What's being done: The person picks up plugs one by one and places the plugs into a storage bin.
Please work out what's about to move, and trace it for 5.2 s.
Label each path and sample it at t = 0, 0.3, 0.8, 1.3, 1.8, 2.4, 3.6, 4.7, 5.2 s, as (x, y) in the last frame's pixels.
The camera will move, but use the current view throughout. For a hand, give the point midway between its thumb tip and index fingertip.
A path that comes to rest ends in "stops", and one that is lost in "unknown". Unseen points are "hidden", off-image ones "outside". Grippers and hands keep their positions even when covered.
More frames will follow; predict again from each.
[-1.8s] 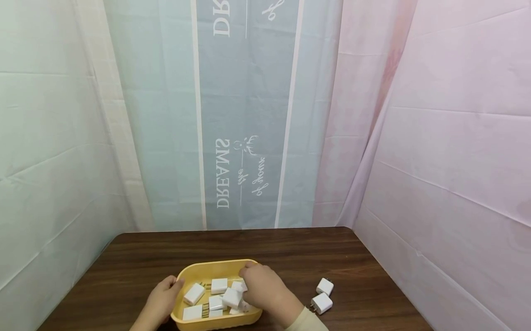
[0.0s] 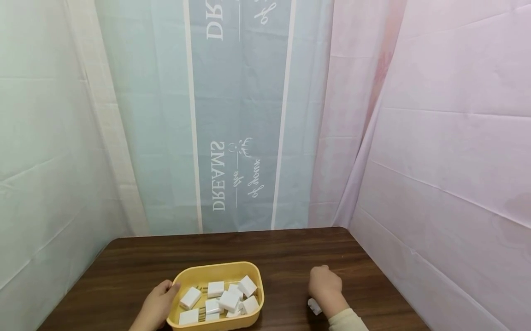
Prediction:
white charger plug: hidden hidden hidden (297, 274) (276, 274) (251, 273) (227, 279) stops
right hand: (320, 286) (323, 284) (319, 280) (305, 274) (284, 275) (258, 276) (230, 280) (232, 286) (242, 282)

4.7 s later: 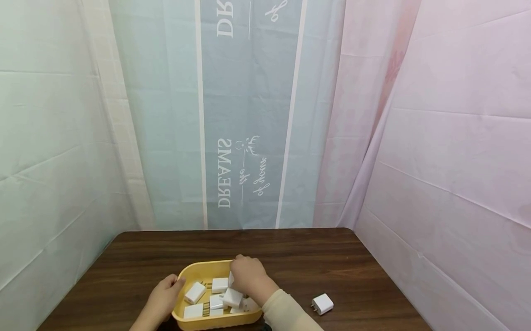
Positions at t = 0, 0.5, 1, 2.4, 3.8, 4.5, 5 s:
white charger plug: (323, 303) (323, 303) (323, 303) (318, 303) (282, 278) (250, 275) (223, 282)
right hand: (236, 284) (246, 279) (258, 279) (322, 301) (285, 280) (252, 279) (224, 286)

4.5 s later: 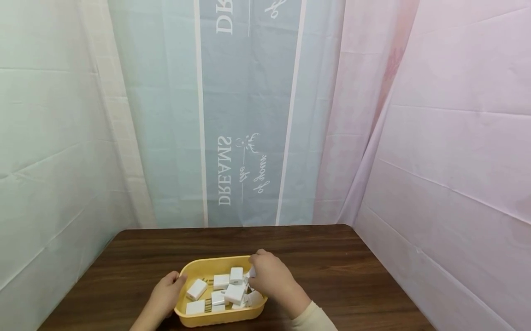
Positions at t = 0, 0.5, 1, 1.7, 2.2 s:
white charger plug: (252, 272) (225, 279) (208, 290) stops
right hand: (254, 275) (226, 283) (207, 293) (202, 291) (211, 286)

